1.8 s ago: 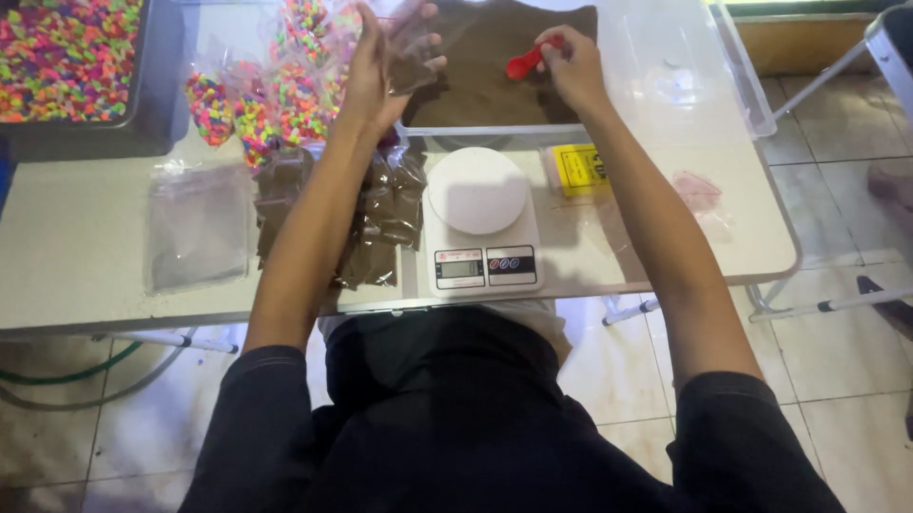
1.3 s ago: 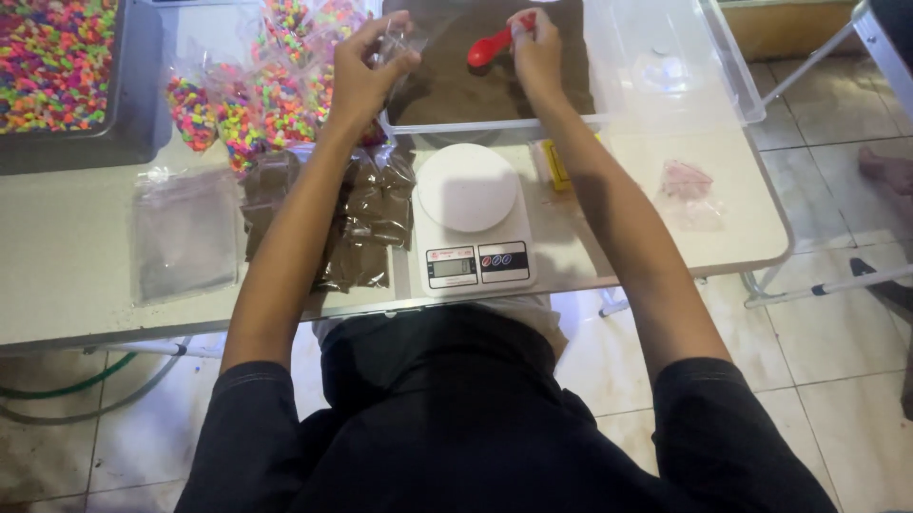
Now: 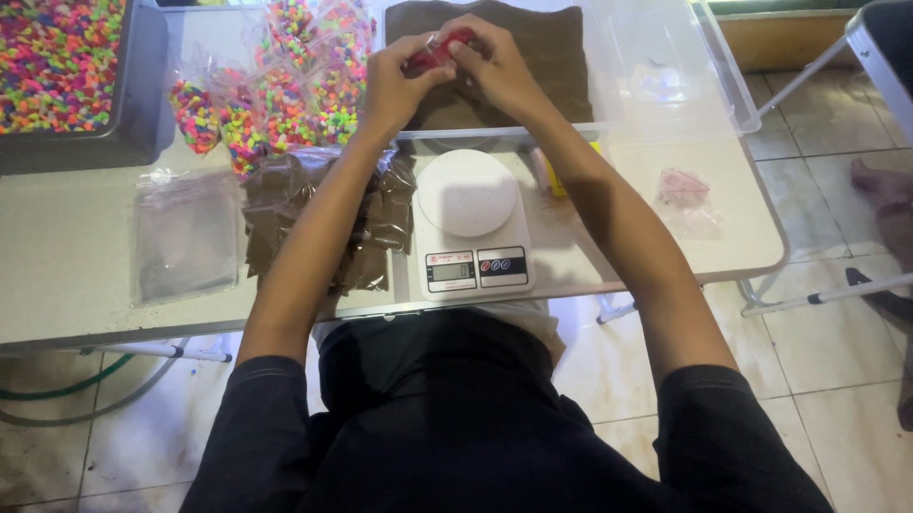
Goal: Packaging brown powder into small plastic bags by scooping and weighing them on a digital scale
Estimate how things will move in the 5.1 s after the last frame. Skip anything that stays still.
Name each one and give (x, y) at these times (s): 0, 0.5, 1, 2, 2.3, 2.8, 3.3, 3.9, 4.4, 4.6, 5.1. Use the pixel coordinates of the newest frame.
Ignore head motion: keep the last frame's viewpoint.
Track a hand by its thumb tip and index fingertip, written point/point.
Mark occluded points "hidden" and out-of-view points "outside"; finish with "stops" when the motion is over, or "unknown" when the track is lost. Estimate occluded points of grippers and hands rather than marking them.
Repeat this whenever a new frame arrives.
red plastic scoop: (439, 50) (484, 4) (515, 59) (488, 73) (495, 45) (441, 55) (454, 129) (459, 165) (457, 159) stops
small clear zip bag of brown powder: (429, 60) (402, 61) (399, 56) (414, 71) (423, 74) (432, 66) (431, 155) (439, 184) (441, 181) (437, 180) (433, 182)
left hand: (455, 72)/(444, 40) (342, 17)/(403, 4) (417, 44)/(424, 31) (441, 84)/(421, 44) (450, 92)/(427, 46) (444, 67)/(446, 35) (410, 115)/(456, 109) (458, 205)/(444, 163) (432, 189)/(435, 171) (439, 199)/(428, 175) (443, 203)/(427, 164)
right hand: (448, 44)/(440, 42) outside/(525, 6) (532, 42)/(522, 39) (507, 55)/(497, 58) (520, 34)/(508, 32) (456, 51)/(438, 48) (460, 118)/(452, 120) (475, 154)/(466, 160) (472, 147)/(466, 150) (470, 148)/(465, 151) (479, 143)/(468, 144)

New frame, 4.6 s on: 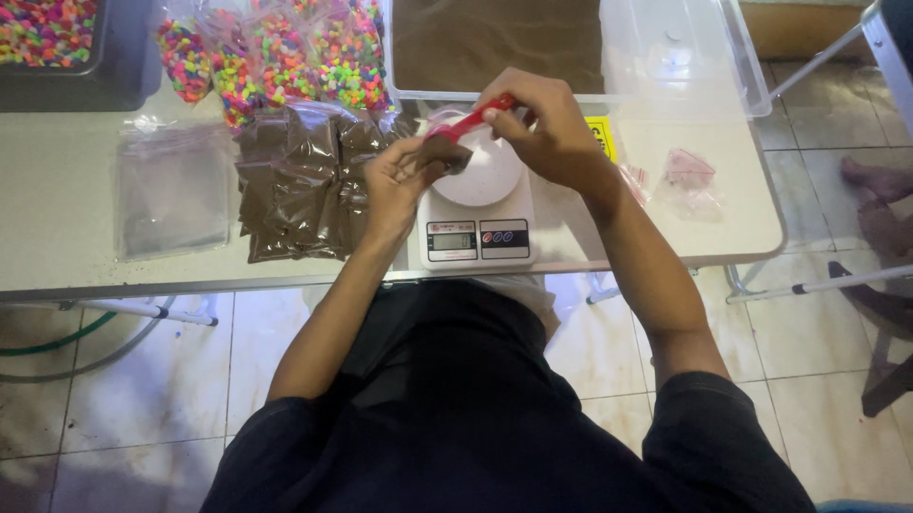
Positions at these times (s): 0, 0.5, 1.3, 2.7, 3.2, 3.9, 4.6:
red plastic scoop: (471, 123) (474, 118) (475, 115) (521, 44) outside (475, 7) (549, 6)
small clear zip bag of brown powder: (447, 147) (443, 148) (439, 149) (427, 56) (455, 31) (449, 30) (426, 10)
left hand: (447, 166)/(437, 141) (452, 171)/(436, 128) (461, 172)/(454, 147) (448, 96)/(416, 31) (462, 74)/(448, 12) (467, 75)/outside (434, 33)/outside
right hand: (487, 111)/(481, 116) (500, 105)/(489, 105) (503, 103)/(489, 103) (539, 25)/(529, 27) outside outside/(475, 2) outside

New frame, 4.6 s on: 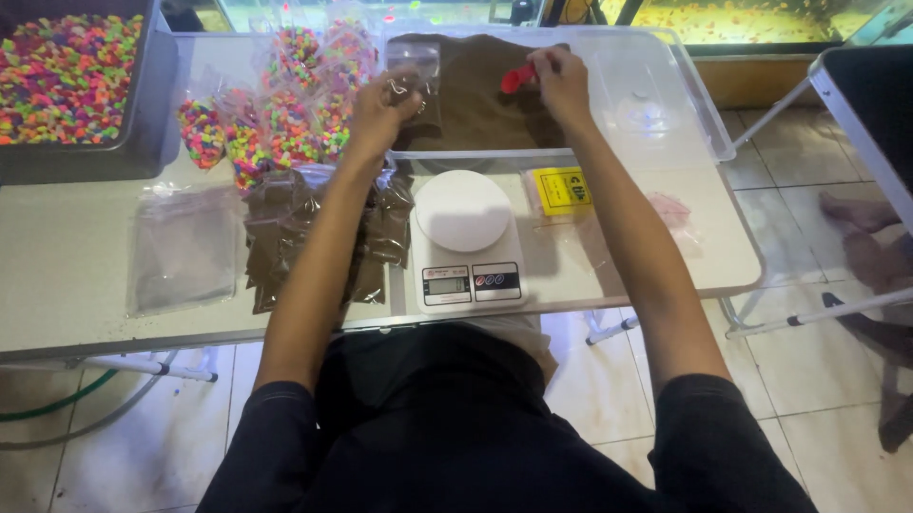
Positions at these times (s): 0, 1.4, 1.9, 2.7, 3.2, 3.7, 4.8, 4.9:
red plastic scoop: (522, 74) (462, 72) (488, 66) (507, 69) (457, 75) (497, 53) (474, 106) (481, 98)
small clear zip bag of brown powder: (414, 83) (449, 87) (411, 82) (431, 91) (440, 95) (426, 98) (416, 97) (417, 96)
left hand: (421, 101)/(420, 70) (470, 89)/(456, 77) (416, 101)/(409, 62) (454, 112)/(425, 91) (455, 126)/(448, 80) (442, 130)/(434, 80) (441, 118)/(415, 94) (441, 118)/(415, 96)
right hand: (538, 53)/(526, 57) (476, 54)/(464, 62) (498, 54)/(485, 60) (531, 56)/(514, 59) (465, 63)/(453, 66) (532, 34)/(516, 42) (487, 80)/(474, 94) (501, 76)/(485, 85)

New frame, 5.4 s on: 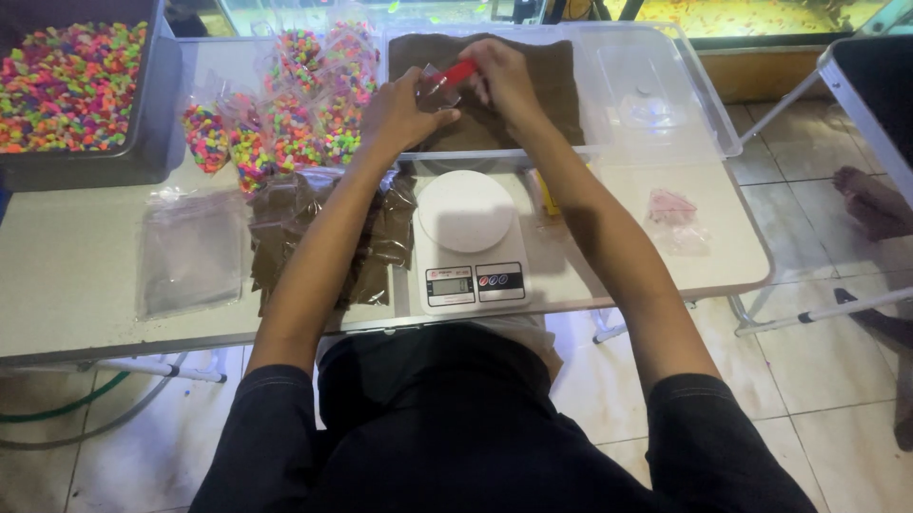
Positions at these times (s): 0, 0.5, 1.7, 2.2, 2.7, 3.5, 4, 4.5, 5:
red plastic scoop: (456, 74) (474, 43) (487, 84) (470, 70) (492, 77) (585, 147) stops
small clear zip bag of brown powder: (437, 94) (411, 99) (415, 93) (435, 95) (442, 129) (444, 208) (464, 250) (447, 264) (464, 253)
left hand: (462, 114)/(429, 88) (426, 115)/(415, 74) (439, 111)/(408, 100) (463, 114)/(431, 99) (453, 157)/(452, 105) (473, 224)/(460, 186) (449, 252)/(443, 205) (461, 265)/(457, 248) (470, 272)/(454, 235)
right hand: (474, 44)/(462, 60) (505, 30)/(488, 26) (510, 68)/(492, 71) (491, 52)/(474, 57) (535, 63)/(514, 62) (551, 170)/(572, 160) (471, 272)/(476, 244) (456, 293)/(460, 260) (465, 269)/(470, 255)

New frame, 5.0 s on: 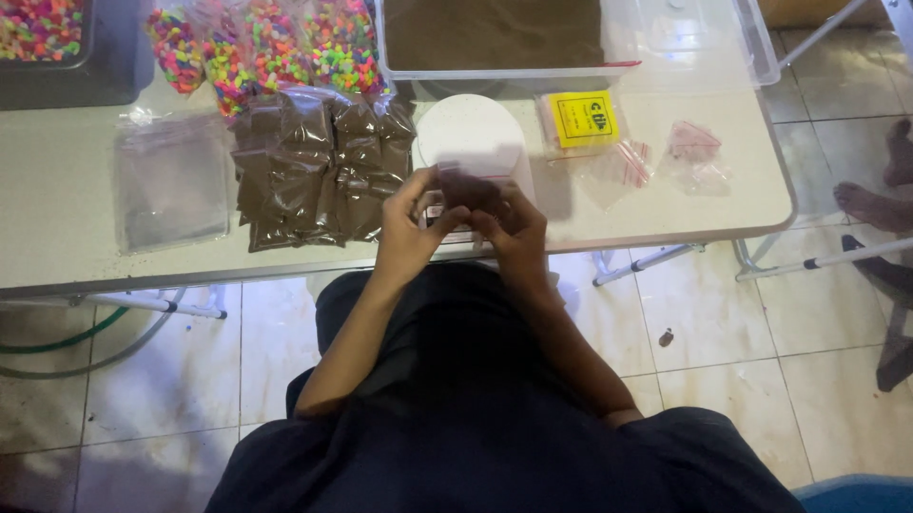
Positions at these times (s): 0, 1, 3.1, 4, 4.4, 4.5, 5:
red plastic scoop: (615, 64) hidden outside outside outside outside (605, 30)
small clear zip bag of brown powder: (469, 188) (428, 110) (415, 0) (438, 6) (437, 43) (440, 69) (452, 147)
left hand: (476, 209)/(458, 168) (447, 89)/(435, 60) (450, 11)/outside (466, 32)/outside (452, 69)/outside (451, 95)/(443, 23) (471, 170)/(448, 123)
right hand: (470, 206)/(476, 191) (595, 51)/(616, 47) outside outside outside outside (593, 79)/(612, 49)

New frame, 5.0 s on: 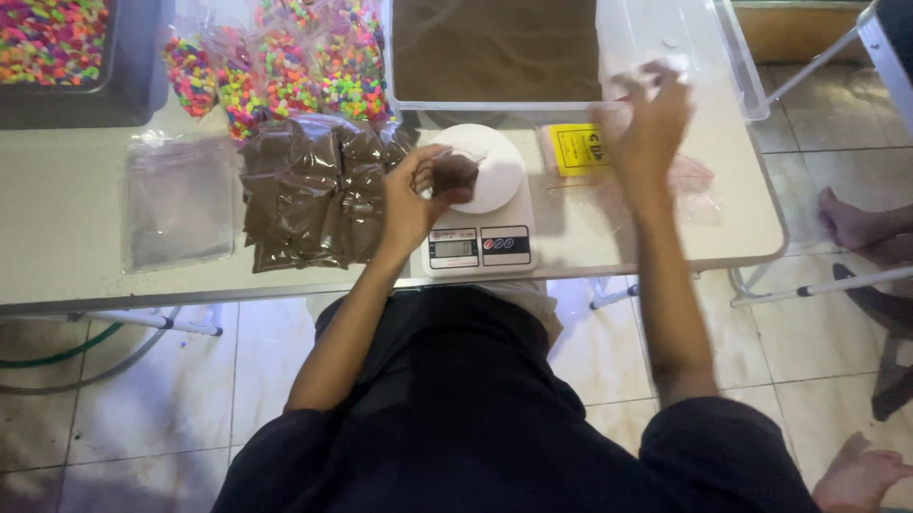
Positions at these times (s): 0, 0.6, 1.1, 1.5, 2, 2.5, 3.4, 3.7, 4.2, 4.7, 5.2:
red plastic scoop: (599, 68) (623, 105) stops
small clear zip bag of brown powder: (454, 174) (459, 232) (461, 241) (467, 226) (466, 213) (457, 210) (469, 235) (472, 241) (471, 244) (473, 249) (463, 252)
left hand: (471, 196)/(450, 151) (474, 240)/(460, 216) (466, 233)/(464, 218) (467, 236)/(456, 214) (464, 241)/(451, 211) (456, 238)/(444, 207) (468, 238)/(457, 224) (471, 242)/(462, 229) (458, 232)/(453, 226) (469, 238)/(465, 236) (464, 241)/(462, 240)
right hand: (589, 113)/(608, 86) (459, 248)/(465, 233) (472, 238)/(475, 231) (467, 247)/(476, 219) (465, 256)/(479, 216) (463, 254)/(476, 216) (479, 238)/(475, 224) (483, 235)/(478, 221) (477, 243)/(476, 228) (463, 244)/(467, 239) (461, 245)/(464, 242)

